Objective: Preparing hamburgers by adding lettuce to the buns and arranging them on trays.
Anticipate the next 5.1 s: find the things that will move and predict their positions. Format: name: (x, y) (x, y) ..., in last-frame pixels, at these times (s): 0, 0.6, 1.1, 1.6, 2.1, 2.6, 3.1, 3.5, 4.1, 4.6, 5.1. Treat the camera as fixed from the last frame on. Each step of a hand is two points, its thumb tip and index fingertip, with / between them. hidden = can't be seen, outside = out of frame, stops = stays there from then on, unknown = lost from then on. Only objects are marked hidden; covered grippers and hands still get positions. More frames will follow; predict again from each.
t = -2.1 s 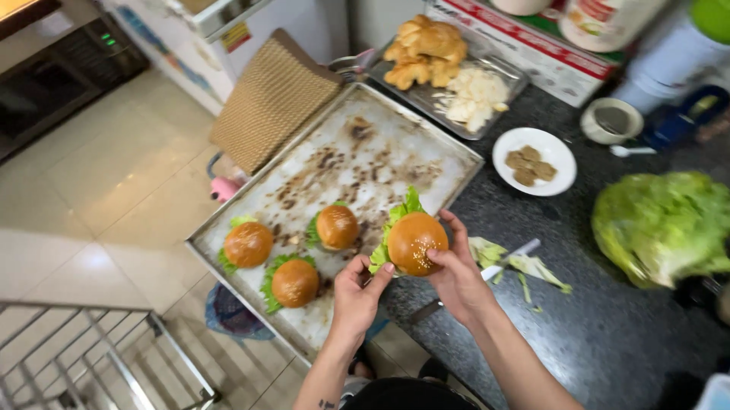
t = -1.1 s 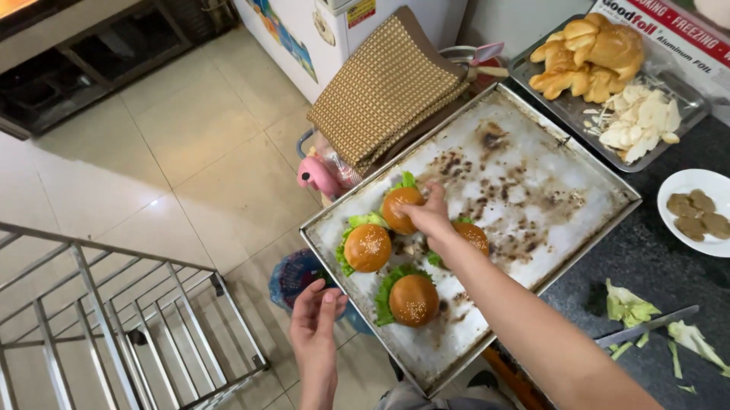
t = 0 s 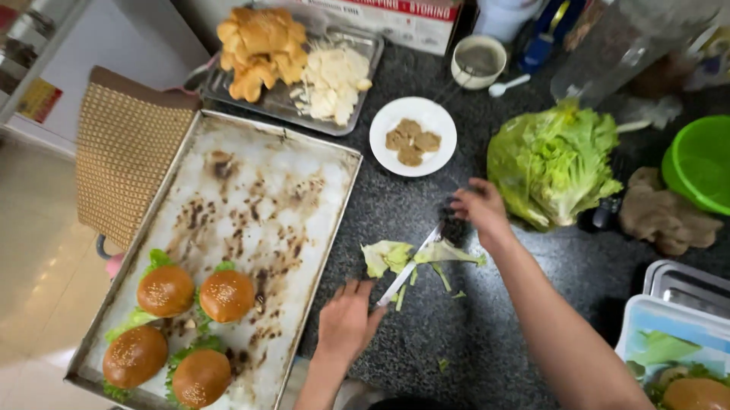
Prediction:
long knife with dark handle: (399, 279) (358, 254) (363, 283) stops
bunch of lettuce scraps: (411, 257) (412, 258) (500, 264) (506, 276) (471, 276) (469, 284) (487, 274) (495, 277) (487, 279) (483, 271) (481, 263)
left hand: (379, 311)/(370, 289) (356, 309)/(346, 302) (393, 301)/(382, 296) (423, 310)/(423, 303) (402, 270)/(399, 243) (467, 273)/(455, 252) (429, 283)/(430, 256) (432, 310)/(434, 284) (423, 301)/(425, 297) (424, 307)/(430, 294) (493, 295)/(501, 278)
right hand: (461, 194)/(469, 184) (450, 262)/(442, 236) (502, 271)/(507, 261) (510, 282)/(517, 271) (472, 282)/(476, 268) (497, 250)/(468, 255) (484, 272)/(483, 252) (494, 274)/(494, 258) (493, 269)/(490, 255) (494, 257)/(486, 248) (503, 253)/(470, 255)

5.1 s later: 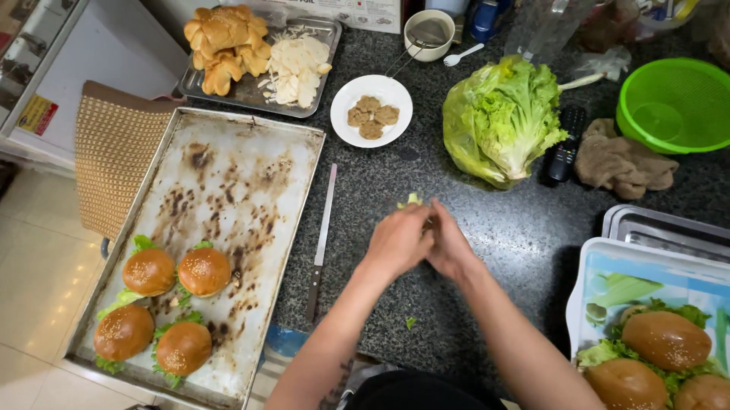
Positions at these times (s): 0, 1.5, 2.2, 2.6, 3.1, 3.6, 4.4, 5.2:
bunch of lettuce scraps: (413, 205) (466, 232) (457, 235) (467, 232) (464, 244) (474, 280) (243, 296) (168, 398)
left hand: (424, 231)/(433, 217) (407, 253)/(406, 249) (413, 216)/(415, 210) (412, 222)/(413, 220) (409, 333)/(404, 327) (418, 337)/(411, 316) (164, 372)/(172, 358) outside
right hand: (436, 196)/(412, 204) (491, 211)/(469, 212) (480, 212)/(459, 214) (494, 213)/(472, 212) (488, 227)/(468, 227) (496, 274)/(476, 269) (221, 279)/(218, 291) outside

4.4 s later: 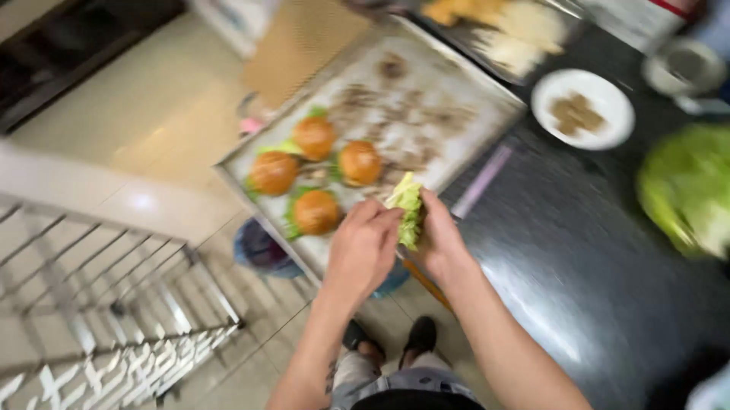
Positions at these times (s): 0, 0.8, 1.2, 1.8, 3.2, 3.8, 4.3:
bunch of lettuce scraps: (406, 208) (256, 260) (267, 239) (246, 247) (246, 247) hidden hidden
white plate with meat slices: (582, 109) (582, 109) (582, 109) (582, 109) (582, 109) (582, 109) (559, 117)
left hand: (396, 224)/(402, 217) (119, 276)/(124, 266) (122, 272)/(127, 266) (125, 262)/(132, 254) (178, 190)/(174, 157) (389, 169)/(381, 148) (429, 190)/(428, 177)
right hand: (419, 181)/(400, 191) (229, 238)/(228, 249) (252, 215)/(246, 225) (242, 205)/(231, 215) (192, 157)/(169, 169) (540, 146)/(538, 147) (561, 151)/(567, 144)

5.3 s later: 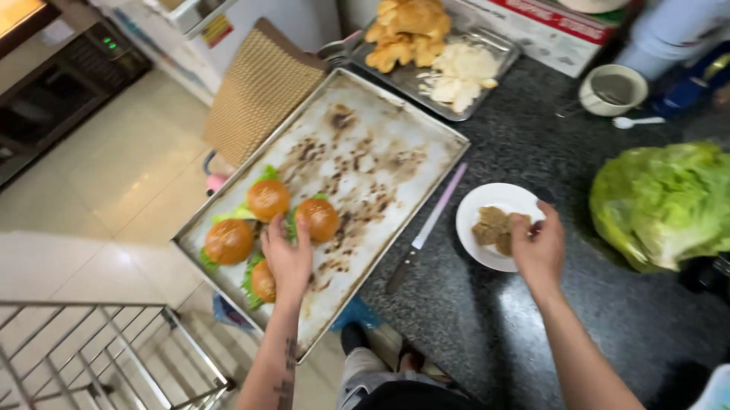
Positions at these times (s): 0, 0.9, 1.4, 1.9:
sesame bun with green lettuce: (317, 220) (420, 220) (582, 247) (602, 245)
left hand: (308, 223)/(290, 216) (430, 217)/(396, 201) (490, 219)/(496, 204) (488, 223)/(496, 209)
right hand: (513, 221)/(536, 206) (421, 254)/(455, 206) (563, 253)/(606, 230) (594, 259)/(615, 232)

